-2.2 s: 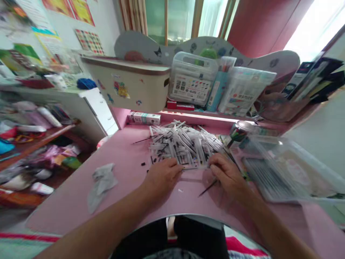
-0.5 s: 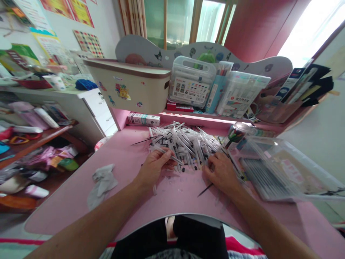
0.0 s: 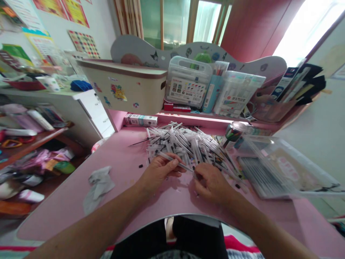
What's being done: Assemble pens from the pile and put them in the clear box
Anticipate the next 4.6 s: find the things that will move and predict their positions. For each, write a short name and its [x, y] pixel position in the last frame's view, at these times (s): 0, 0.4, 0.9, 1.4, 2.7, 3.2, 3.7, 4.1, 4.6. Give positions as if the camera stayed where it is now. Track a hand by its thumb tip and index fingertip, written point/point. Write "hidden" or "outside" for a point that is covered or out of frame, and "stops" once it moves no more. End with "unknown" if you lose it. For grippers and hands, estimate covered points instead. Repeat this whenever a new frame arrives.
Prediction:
translucent white gel pen: [177, 163] [180, 167] [180, 165] [180, 166] [293, 137] hidden hidden hidden hidden
left hand: [182, 160]/[179, 161] [184, 165]/[182, 165] [184, 165]/[181, 164] [186, 167]/[185, 167] [171, 155]/[175, 157] [170, 154]/[173, 156] [171, 155]/[174, 157] [173, 158]/[174, 159] [175, 160]/[175, 161]
right hand: [199, 182]/[199, 183] [198, 180]/[198, 183] [196, 175]/[190, 175] [196, 175]/[191, 179] [288, 149]/[282, 137] unknown

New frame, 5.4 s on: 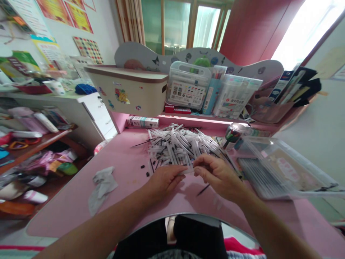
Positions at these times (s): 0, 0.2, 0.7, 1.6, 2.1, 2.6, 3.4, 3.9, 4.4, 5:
translucent white gel pen: [187, 171] [182, 161] [183, 160] [186, 165] [185, 163] [181, 159] [184, 162] [184, 163] [184, 163] [185, 166]
thin black pen refill: hidden hidden hidden [217, 150] [196, 157] hidden hidden hidden hidden hidden
left hand: [184, 176]/[190, 174] [180, 168]/[181, 175] [180, 166]/[183, 172] [182, 170]/[184, 175] [180, 168]/[183, 172] [175, 162]/[180, 162] [176, 166]/[181, 164] [176, 167]/[181, 165] [176, 167]/[182, 165] [178, 170]/[183, 167]
right hand: [199, 165]/[196, 168] [211, 153]/[211, 156] [215, 162]/[212, 157] [222, 146]/[232, 139] [205, 160]/[198, 153] [182, 173]/[180, 171] [198, 158]/[199, 155] [197, 161]/[196, 160] [199, 160]/[196, 159] [200, 159]/[199, 170]

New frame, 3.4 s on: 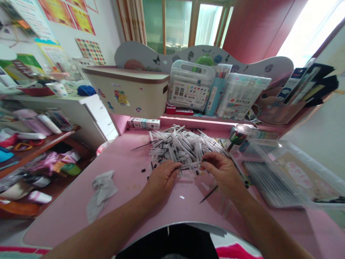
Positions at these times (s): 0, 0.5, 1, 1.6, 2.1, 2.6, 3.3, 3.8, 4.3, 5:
translucent white gel pen: [186, 166] [186, 167] [186, 167] [187, 170] [187, 170] [187, 170] [183, 168] [178, 162] [181, 167] [180, 167]
clear pen cap: hidden hidden hidden hidden hidden hidden hidden hidden [212, 176] [207, 171]
left hand: [178, 170]/[184, 169] [178, 171]/[184, 169] [178, 172]/[184, 169] [180, 175]/[185, 171] [180, 176]/[185, 172] [180, 175]/[185, 171] [179, 172]/[184, 169] [179, 169]/[181, 172] [181, 173]/[185, 175] [183, 173]/[186, 175]
right hand: [201, 162]/[202, 159] [200, 166]/[198, 164] [202, 165]/[199, 163] [203, 163]/[203, 175] [203, 164]/[204, 174] [202, 165]/[204, 174] [212, 156]/[209, 162] [220, 179]/[215, 180] [218, 178]/[213, 178] [210, 172]/[210, 171]

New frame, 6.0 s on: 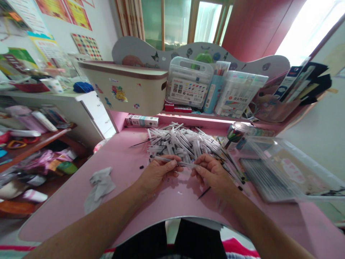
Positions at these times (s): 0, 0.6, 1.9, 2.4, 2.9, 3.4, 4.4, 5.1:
translucent white gel pen: [174, 162] [176, 164] [268, 138] [264, 155] hidden hidden hidden hidden
translucent white gel pen: hidden hidden hidden hidden hidden hidden [226, 182] [175, 166]
left hand: [180, 162]/[179, 160] [182, 164]/[181, 162] [177, 163]/[179, 160] [180, 165]/[181, 163] [180, 166]/[181, 163] [179, 166]/[180, 164] [179, 166]/[179, 164] [183, 168]/[184, 166]
right hand: [193, 166]/[196, 166] [191, 167]/[194, 168] [271, 147]/[264, 141] [264, 156]/[267, 163] [251, 157]/[258, 161] unknown

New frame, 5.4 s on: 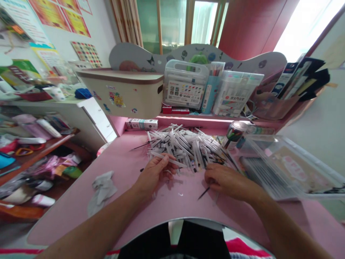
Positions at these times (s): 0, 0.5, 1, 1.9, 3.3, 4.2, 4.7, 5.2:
translucent white gel pen: [167, 159] [167, 157] [166, 158] [161, 154] [171, 160] stops
thin black pen refill: [206, 191] [202, 167] [195, 166] hidden hidden hidden hidden hidden
left hand: [171, 156]/[173, 160] [167, 154]/[170, 156] [168, 154]/[170, 157] [159, 154]/[164, 154] [168, 158]/[172, 158] [170, 158]/[173, 158] [173, 158]/[174, 159] [175, 159]/[177, 160]
right hand: [211, 182]/[209, 186] [204, 170]/[203, 172] [201, 172]/[202, 172] [223, 147]/[214, 152] [209, 171]/[207, 174] [202, 170]/[197, 170] [193, 166]/[190, 165] [190, 158]/[191, 166]

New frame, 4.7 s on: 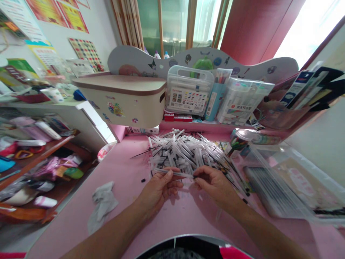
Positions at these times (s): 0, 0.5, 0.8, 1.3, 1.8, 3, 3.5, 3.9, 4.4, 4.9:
translucent white gel pen: [174, 173] [175, 173] [176, 174] [175, 173] [176, 174] [171, 178] [160, 168] [162, 175] [166, 178] [176, 180]
left hand: [175, 171]/[177, 171] [178, 173]/[179, 172] [177, 173]/[180, 172] [178, 173]/[180, 172] [179, 174]/[181, 173] [173, 170]/[175, 177] [162, 164]/[168, 168] [166, 167]/[170, 169] [172, 170]/[174, 171] [182, 183]/[186, 180]
right hand: [197, 181]/[193, 179] [194, 170]/[194, 179] [195, 174]/[193, 173] [196, 177]/[195, 177] [196, 178]/[197, 180] [198, 173]/[197, 173] [221, 164]/[215, 160] [225, 183]/[227, 188] [231, 200]/[226, 201] [207, 181]/[207, 184]

